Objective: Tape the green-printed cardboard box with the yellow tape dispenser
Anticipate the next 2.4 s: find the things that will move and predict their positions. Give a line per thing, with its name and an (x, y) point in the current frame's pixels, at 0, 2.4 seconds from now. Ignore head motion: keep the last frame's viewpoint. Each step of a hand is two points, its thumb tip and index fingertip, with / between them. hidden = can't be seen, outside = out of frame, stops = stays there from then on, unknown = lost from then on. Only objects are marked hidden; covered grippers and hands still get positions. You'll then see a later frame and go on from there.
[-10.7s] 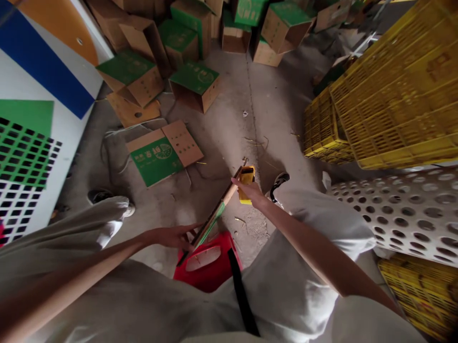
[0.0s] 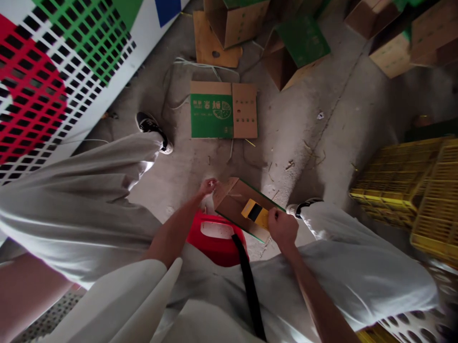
left hand: (218, 182)/(217, 186) (242, 174)/(239, 174)
right hand: (274, 209)/(273, 218) (267, 213)/(264, 221)

